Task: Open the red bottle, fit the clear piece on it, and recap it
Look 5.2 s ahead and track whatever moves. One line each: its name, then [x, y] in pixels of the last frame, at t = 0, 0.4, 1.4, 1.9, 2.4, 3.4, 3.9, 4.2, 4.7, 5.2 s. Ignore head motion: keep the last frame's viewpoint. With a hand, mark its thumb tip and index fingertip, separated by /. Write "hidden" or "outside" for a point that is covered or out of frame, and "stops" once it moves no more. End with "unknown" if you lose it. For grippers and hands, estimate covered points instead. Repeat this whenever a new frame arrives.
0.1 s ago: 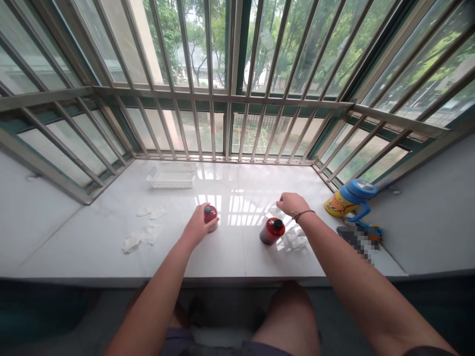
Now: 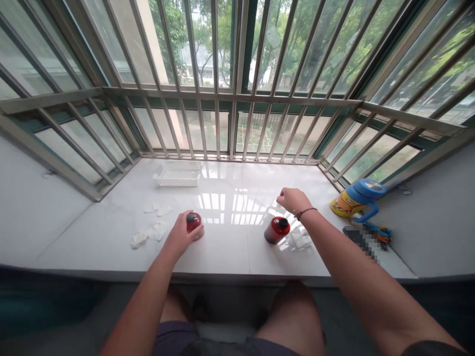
red bottle with black top: [277, 230] [277, 230] [272, 222] [259, 197] stops
clear square container: [278, 209] [244, 208] [225, 239] [225, 239] [225, 239] [234, 237] [231, 238] [228, 244] stops
clear square container with lid: [300, 239] [300, 239] [300, 239] [300, 239] [294, 221] [289, 212] stops
clear plastic lid: [278, 205] [244, 204] [225, 235] [225, 235] [225, 235] [234, 233] [231, 235] [228, 241] stops
small black bottle cap: [191, 218] [182, 222] [184, 221] [184, 220] [187, 222] stops
left hand: [200, 224]/[193, 212] [192, 228]/[183, 216] [194, 225]/[184, 214] [194, 225]/[185, 213] [197, 229]/[185, 215] [231, 236]/[233, 225] [235, 240]/[236, 229] [235, 250]/[227, 239] [237, 257]/[229, 237] [237, 253]/[227, 237]
right hand: [281, 198]/[282, 198] [247, 203]/[247, 201] [266, 238]/[269, 218] [266, 242]/[267, 230] [288, 238]/[299, 222] [232, 250]/[238, 226] [227, 245]/[232, 224] [225, 250]/[230, 233] stops

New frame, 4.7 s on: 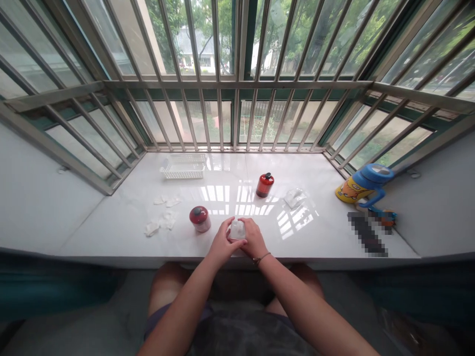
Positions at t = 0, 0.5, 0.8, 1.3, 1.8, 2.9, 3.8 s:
clear plastic lid: [237, 228] [237, 227] [237, 227] [232, 223] [232, 223] [205, 234] hidden
left hand: [245, 241]/[237, 224] [244, 238]/[235, 224] [241, 232]/[241, 223] [238, 224]/[234, 219] [237, 224]/[234, 219] [208, 232]/[206, 222] [183, 212]/[185, 206]

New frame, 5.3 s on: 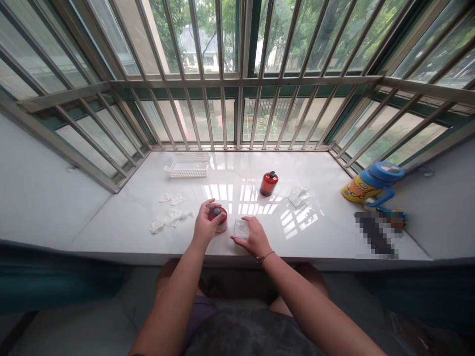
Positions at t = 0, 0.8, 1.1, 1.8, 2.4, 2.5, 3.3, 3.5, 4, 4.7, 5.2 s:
red bottle with pale label: [220, 220] [220, 219] [219, 218] [220, 219] [219, 220] [219, 220] [224, 219] [222, 225] [221, 228] stops
clear square container: [241, 228] [241, 229] [241, 229] [241, 229] [241, 228] [241, 228] [243, 228] [249, 231] [245, 238] stops
small black bottle cap: [217, 211] [217, 211] [216, 210] [216, 208] [198, 225] [195, 227] [192, 231] stops
left hand: [224, 212]/[215, 206] [224, 213]/[216, 207] [224, 213]/[216, 205] [220, 210]/[216, 204] [201, 226]/[203, 218] [202, 225]/[203, 216] [231, 219]/[225, 209] [230, 223]/[223, 214] [229, 228]/[223, 217] stops
right hand: [233, 236]/[242, 219] [233, 237]/[242, 219] [233, 237]/[242, 219] [233, 237]/[242, 219] [233, 237]/[242, 219] [233, 236]/[241, 219] [236, 234]/[247, 218] [244, 237]/[258, 221] [246, 272]/[243, 255] [243, 247]/[247, 223] [246, 250]/[254, 221]

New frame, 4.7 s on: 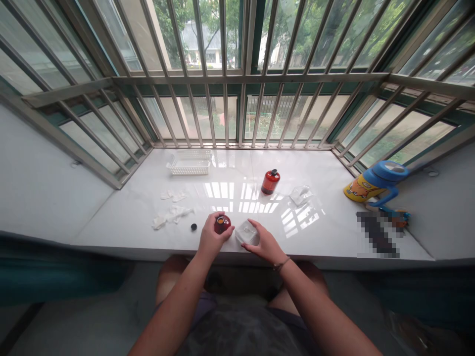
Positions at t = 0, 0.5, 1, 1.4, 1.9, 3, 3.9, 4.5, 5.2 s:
red bottle with pale label: [223, 225] [223, 226] [224, 226] [232, 227] [231, 233] [243, 240] stops
clear square container: [246, 233] [248, 235] [252, 233] [261, 229] [262, 232] [266, 239] [266, 237] stops
left hand: [231, 226]/[223, 214] [232, 228]/[223, 214] [233, 231]/[225, 215] [238, 234]/[234, 216] [243, 242]/[230, 220] [247, 253]/[248, 227] stops
right hand: [244, 244]/[248, 220] [246, 247]/[255, 219] [248, 243]/[254, 224] [257, 241]/[262, 219] [260, 246]/[262, 222] [263, 250]/[262, 226] [268, 249]/[260, 225] [267, 247]/[256, 223] [266, 246]/[254, 221]

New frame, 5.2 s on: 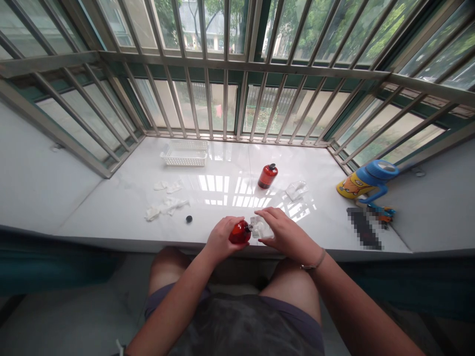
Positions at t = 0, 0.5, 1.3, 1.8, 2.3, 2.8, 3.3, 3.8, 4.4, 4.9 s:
right hand: [263, 238]/[252, 214] [264, 237]/[253, 213] [265, 236]/[254, 213] [266, 234]/[255, 211] [272, 231]/[255, 210] [273, 229]/[257, 210] [274, 229]/[257, 210] [273, 229]/[255, 210] [270, 226]/[253, 210] [270, 225]/[252, 210]

